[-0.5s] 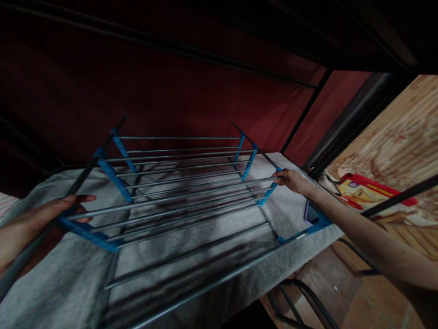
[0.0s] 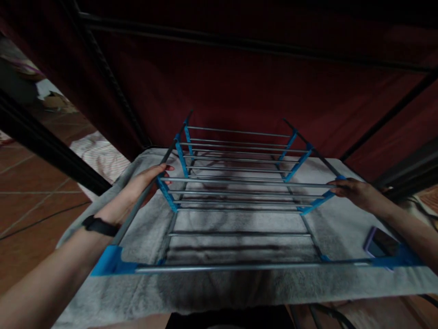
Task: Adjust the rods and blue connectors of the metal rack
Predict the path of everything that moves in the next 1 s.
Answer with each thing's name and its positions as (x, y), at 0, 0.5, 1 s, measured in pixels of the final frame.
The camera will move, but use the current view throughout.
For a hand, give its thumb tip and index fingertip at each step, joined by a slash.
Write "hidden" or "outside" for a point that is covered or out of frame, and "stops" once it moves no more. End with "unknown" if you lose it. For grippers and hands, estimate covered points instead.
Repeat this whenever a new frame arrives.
right hand: (329, 187)/(328, 188) (334, 199)/(328, 181) (267, 243)/(257, 234)

